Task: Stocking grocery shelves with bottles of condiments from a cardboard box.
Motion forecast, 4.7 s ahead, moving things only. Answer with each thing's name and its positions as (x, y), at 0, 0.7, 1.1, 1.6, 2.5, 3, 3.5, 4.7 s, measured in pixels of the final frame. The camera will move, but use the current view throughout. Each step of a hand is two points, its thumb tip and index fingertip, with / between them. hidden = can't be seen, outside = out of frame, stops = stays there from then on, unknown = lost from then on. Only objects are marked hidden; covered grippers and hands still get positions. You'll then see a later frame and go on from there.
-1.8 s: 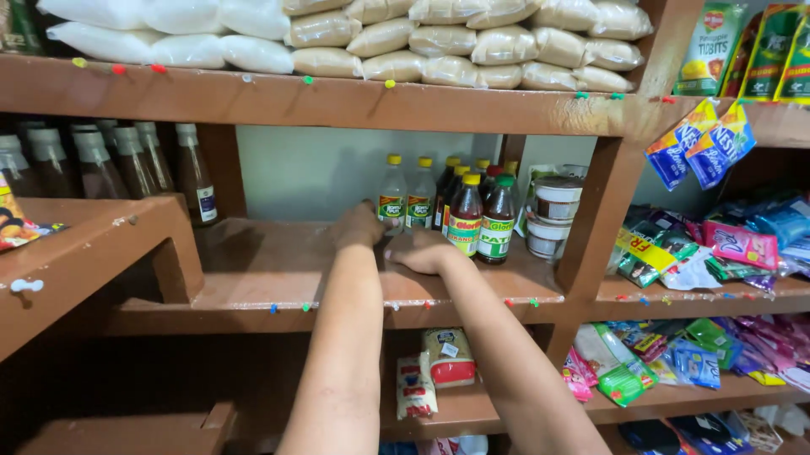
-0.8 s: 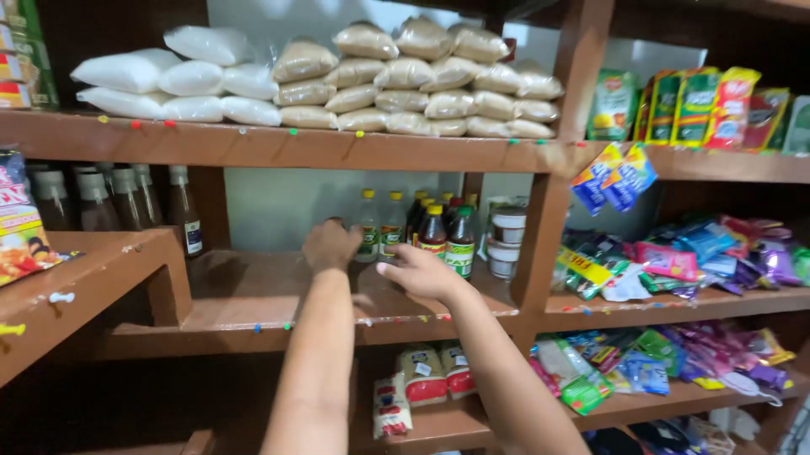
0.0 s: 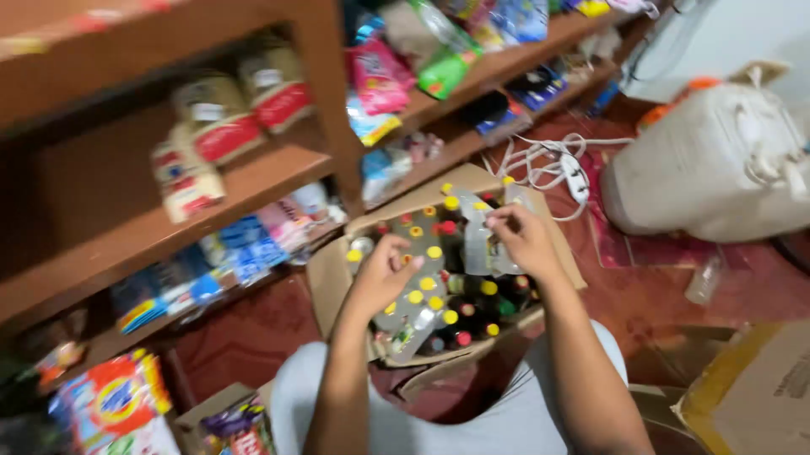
clear vinegar bottle with yellow cap: (477, 243) (481, 249) (476, 247) (476, 252) (315, 235) outside outside outside
clear vinegar bottle with yellow cap: (505, 249) (505, 257) (498, 256) (503, 247) (370, 208) outside outside outside
left hand: (422, 270)/(410, 261) (486, 276)/(456, 254) (482, 273)/(453, 251) (477, 271)/(463, 249) (337, 249)/(304, 215) outside outside outside
right hand: (491, 222)/(492, 219) (516, 258)/(527, 253) (493, 261)/(510, 261) (498, 250)/(505, 244) (367, 234)/(388, 195) outside outside outside

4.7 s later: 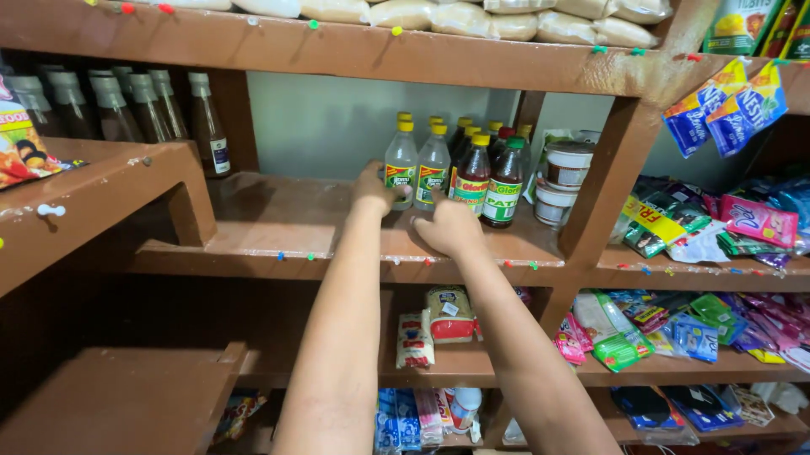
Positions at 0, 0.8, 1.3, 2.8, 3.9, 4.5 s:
left hand: (409, 191)/(383, 167) (402, 196)/(375, 170) (399, 194)/(376, 171) outside outside outside
right hand: (415, 220)/(438, 186) (406, 220)/(432, 182) (405, 220)/(432, 181) outside outside outside

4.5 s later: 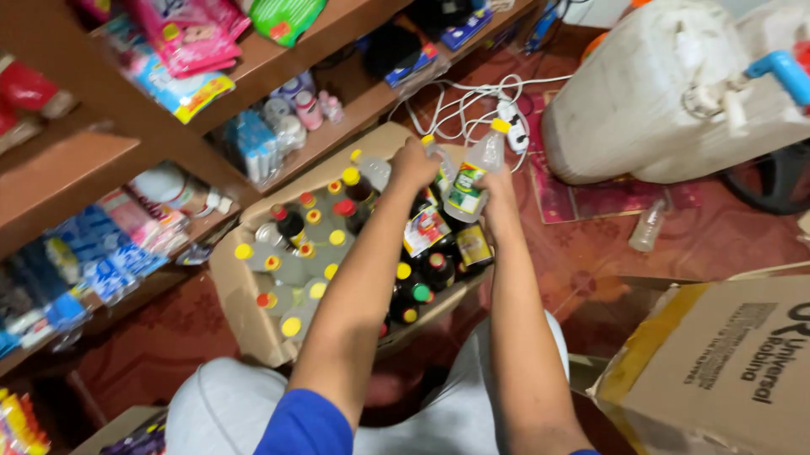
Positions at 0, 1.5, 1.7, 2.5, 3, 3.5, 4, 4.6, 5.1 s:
clear vinegar bottle with yellow cap: (438, 164) (358, 193) (294, 217) hidden outside outside outside outside outside
clear vinegar bottle with yellow cap: (476, 173) (401, 175) (344, 191) outside outside outside outside outside outside
left hand: (440, 154)/(417, 147) (374, 187)/(364, 169) (315, 211)/(304, 187) unknown
right hand: (476, 181)/(473, 160) (409, 165)/(396, 148) (348, 189)/(350, 167) unknown

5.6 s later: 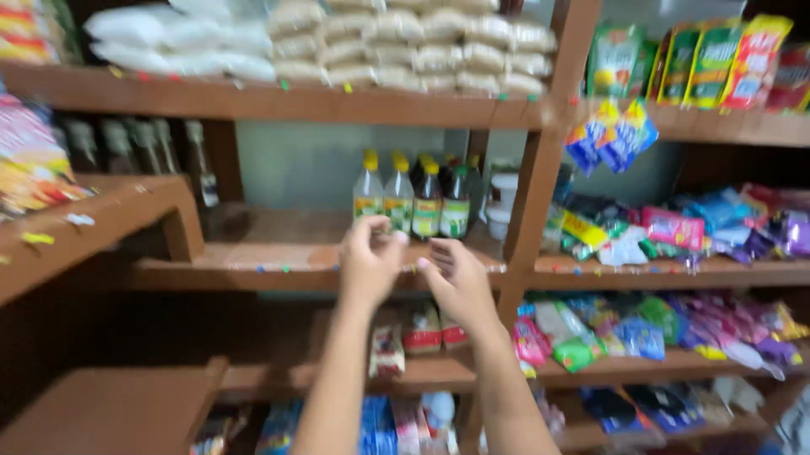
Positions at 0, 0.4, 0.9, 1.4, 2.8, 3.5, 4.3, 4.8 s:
clear vinegar bottle with yellow cap: hidden outside outside outside outside outside (423, 333) (372, 228)
clear vinegar bottle with yellow cap: hidden hidden outside outside outside outside (493, 351) (403, 231)
left hand: (401, 236)/(389, 224) outside/(472, 449) outside outside (500, 452)/(509, 450) (457, 436)/outside (439, 358)/(412, 313) (385, 230)/(371, 208)
right hand: (419, 264)/(432, 245) (546, 422)/(547, 416) outside outside outside outside (467, 376)/(496, 317) (395, 229)/(404, 206)

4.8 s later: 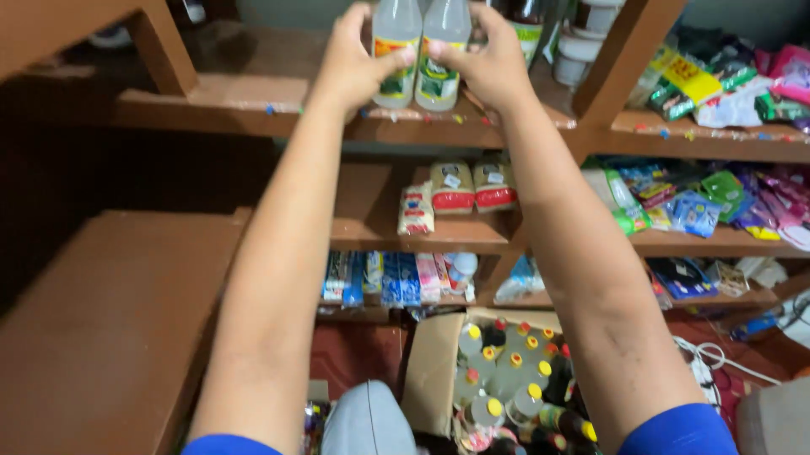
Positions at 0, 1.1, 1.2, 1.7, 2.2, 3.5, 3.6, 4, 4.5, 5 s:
clear vinegar bottle with yellow cap: (395, 51) (396, 34) (394, 35) (395, 35) (408, 49) stops
clear vinegar bottle with yellow cap: hidden hidden hidden hidden hidden (534, 394) (536, 393) (540, 389) (553, 365) (535, 356)
clear bottle with yellow cap: (486, 411) hidden hidden hidden hidden (497, 409) (498, 403) stops
left hand: (414, 54)/(394, 18) (400, 73)/(380, 34) (399, 74)/(381, 35) (399, 76)/(379, 35) (379, 75)/(331, 30) (490, 426)/(508, 403) (485, 409)/(502, 381) (479, 388)/(487, 367) (505, 359)/(508, 345) (534, 363)/(539, 351)
right hand: (428, 53)/(443, 17) (424, 82)/(446, 57) (424, 82)/(445, 57) (425, 81)/(447, 67) (485, 124)/(506, 87) (537, 398)/(540, 377) (542, 402)/(541, 380) (547, 400)/(544, 378) (566, 367)/(569, 351) (555, 327)/(549, 318)

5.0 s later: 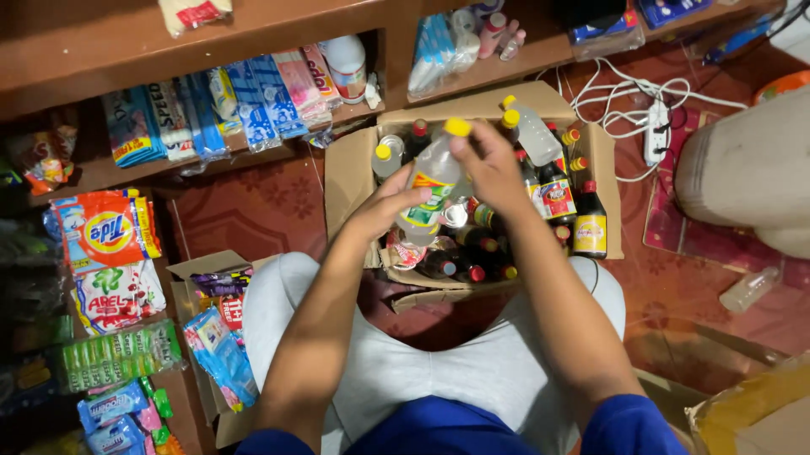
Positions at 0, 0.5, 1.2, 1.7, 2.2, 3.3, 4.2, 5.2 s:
clear vinegar bottle with yellow cap: (433, 183) (304, 147) (336, 159) (347, 160) (344, 156) outside outside outside
clear vinegar bottle with yellow cap: (385, 162) (395, 153) (436, 102) (408, 158) (396, 152) outside outside outside
left hand: (431, 193)/(442, 173) (310, 145)/(311, 134) (339, 157)/(352, 149) (345, 156)/(349, 139) (342, 152)/(346, 130) outside outside outside
right hand: (453, 142)/(448, 130) (380, 169)/(397, 149) (412, 109)/(415, 78) (392, 139)/(398, 128) (388, 153)/(383, 130) unknown

